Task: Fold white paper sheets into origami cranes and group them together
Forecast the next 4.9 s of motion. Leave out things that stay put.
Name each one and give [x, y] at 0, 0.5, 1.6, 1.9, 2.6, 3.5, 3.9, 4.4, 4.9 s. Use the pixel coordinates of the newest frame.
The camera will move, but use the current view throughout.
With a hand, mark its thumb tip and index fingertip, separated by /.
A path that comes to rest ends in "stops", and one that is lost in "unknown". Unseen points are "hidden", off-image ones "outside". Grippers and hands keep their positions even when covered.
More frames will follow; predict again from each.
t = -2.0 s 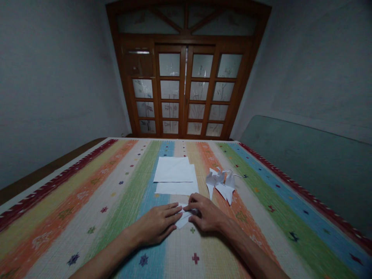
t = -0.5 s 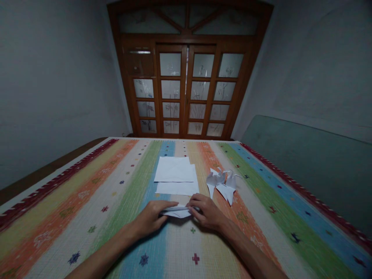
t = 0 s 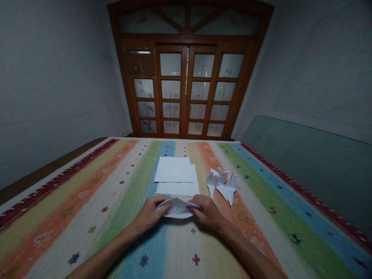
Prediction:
partly folded white paper crane: [178, 208] [177, 210] [179, 215] [179, 216] [179, 216] [182, 216] [181, 213] stops
left hand: [172, 205]/[176, 202] [173, 203]/[174, 208] [172, 211]/[178, 210] [170, 210]/[179, 209] [170, 210]/[176, 209] [179, 230]/[182, 222] [178, 220]/[183, 221] [177, 219]/[181, 219] [176, 220]/[181, 218]
right hand: [189, 207]/[188, 211] [188, 204]/[185, 202] [188, 209]/[182, 208] [190, 209]/[184, 211] [190, 214]/[182, 214] [186, 225]/[185, 217] [186, 217]/[184, 216] [189, 210]/[184, 212] [190, 215]/[186, 217]

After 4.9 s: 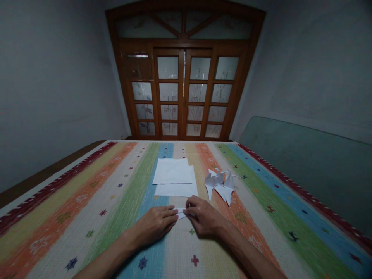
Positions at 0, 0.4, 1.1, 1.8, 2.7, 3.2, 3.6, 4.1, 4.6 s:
partly folded white paper crane: [180, 213] [177, 210] [174, 216] [178, 215] [177, 214] [177, 212] [175, 202] [177, 205] [176, 208]
left hand: [175, 222]/[179, 220] [171, 215]/[176, 213] [170, 209]/[174, 211] [172, 213]/[172, 214] [171, 212]/[172, 210] [169, 210]/[170, 211] [164, 204]/[167, 208] [167, 212]/[169, 215] [168, 209]/[171, 211]
right hand: [188, 217]/[185, 219] [187, 214]/[182, 216] [184, 211]/[182, 212] [188, 209]/[185, 210] [191, 210]/[189, 210] [190, 206]/[186, 206] [191, 205]/[185, 205] [190, 212]/[186, 216] [186, 210]/[180, 210]

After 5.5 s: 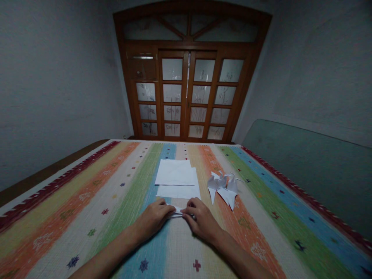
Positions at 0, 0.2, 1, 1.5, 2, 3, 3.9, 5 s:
left hand: [172, 212]/[175, 212] [172, 211]/[175, 211] [172, 217]/[177, 209] [171, 214]/[178, 211] [174, 219]/[176, 222] [170, 219]/[175, 198] [173, 214]/[174, 198] [174, 212]/[177, 208]
right hand: [185, 216]/[180, 215] [185, 213]/[181, 215] [189, 213]/[189, 214] [186, 218]/[187, 220] [183, 218]/[182, 216] [180, 215]/[181, 210] [180, 215]/[180, 204] [189, 212]/[182, 213]

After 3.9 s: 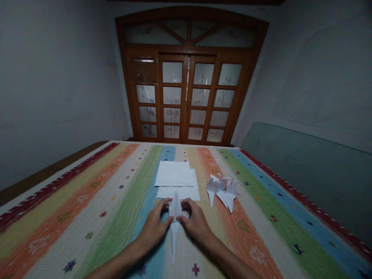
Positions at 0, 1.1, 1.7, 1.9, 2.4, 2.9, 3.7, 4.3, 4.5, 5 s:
partly folded white paper crane: [175, 217] [178, 218] [178, 205] [179, 202] [179, 200] [178, 205] [178, 207] [177, 212] [178, 214] [176, 210]
left hand: [172, 217]/[173, 200] [173, 214]/[176, 211] [173, 210]/[176, 208] [175, 209]/[177, 208] [176, 208]/[173, 200] [176, 212]/[176, 200] [177, 211]/[178, 209] [178, 212]/[177, 214] [178, 215]/[177, 216] [176, 212]/[177, 213]
right hand: [179, 218]/[179, 207] [188, 214]/[181, 216] [184, 209]/[181, 206] [181, 207]/[183, 197] [178, 207]/[181, 193] [180, 211]/[181, 196] [180, 208]/[180, 207] [180, 211]/[179, 212] stops

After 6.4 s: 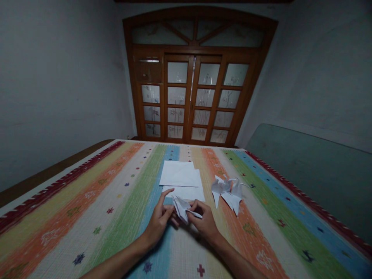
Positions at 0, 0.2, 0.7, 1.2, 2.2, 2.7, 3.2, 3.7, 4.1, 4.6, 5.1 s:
left hand: [177, 205]/[174, 192] [183, 212]/[178, 204] [184, 216]/[181, 208] [184, 216]/[178, 212] [176, 216]/[175, 221] [177, 218]/[182, 219] [174, 216]/[178, 220] [176, 214]/[180, 217] [176, 213]/[182, 214] [174, 212]/[177, 217] [178, 212]/[180, 206]
right hand: [185, 213]/[191, 216] [185, 214]/[191, 215] [184, 217]/[183, 220] [181, 215]/[179, 218] [183, 214]/[181, 219] [185, 211]/[185, 217] [184, 214]/[185, 220] [183, 210]/[182, 218] [183, 208]/[181, 215] [179, 216]/[180, 216] [184, 209]/[180, 213]

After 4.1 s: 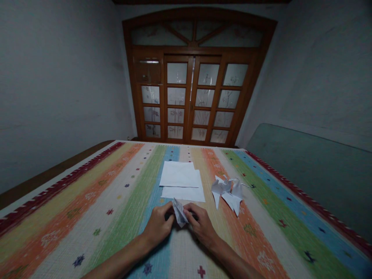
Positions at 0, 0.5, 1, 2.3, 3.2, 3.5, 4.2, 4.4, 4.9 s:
left hand: [176, 215]/[182, 215] [174, 213]/[177, 218] [178, 213]/[180, 207] [171, 208]/[182, 204] [174, 207]/[181, 210] [175, 211]/[179, 211] [178, 210]/[178, 214] [176, 211]/[179, 213] [179, 215]/[181, 213]
right hand: [183, 209]/[181, 216] [179, 217]/[180, 218] [184, 210]/[180, 214] [189, 211]/[183, 207] [188, 210]/[182, 204] [188, 215]/[180, 202] [186, 217]/[179, 209] [187, 217]/[181, 215] [186, 218]/[181, 219]

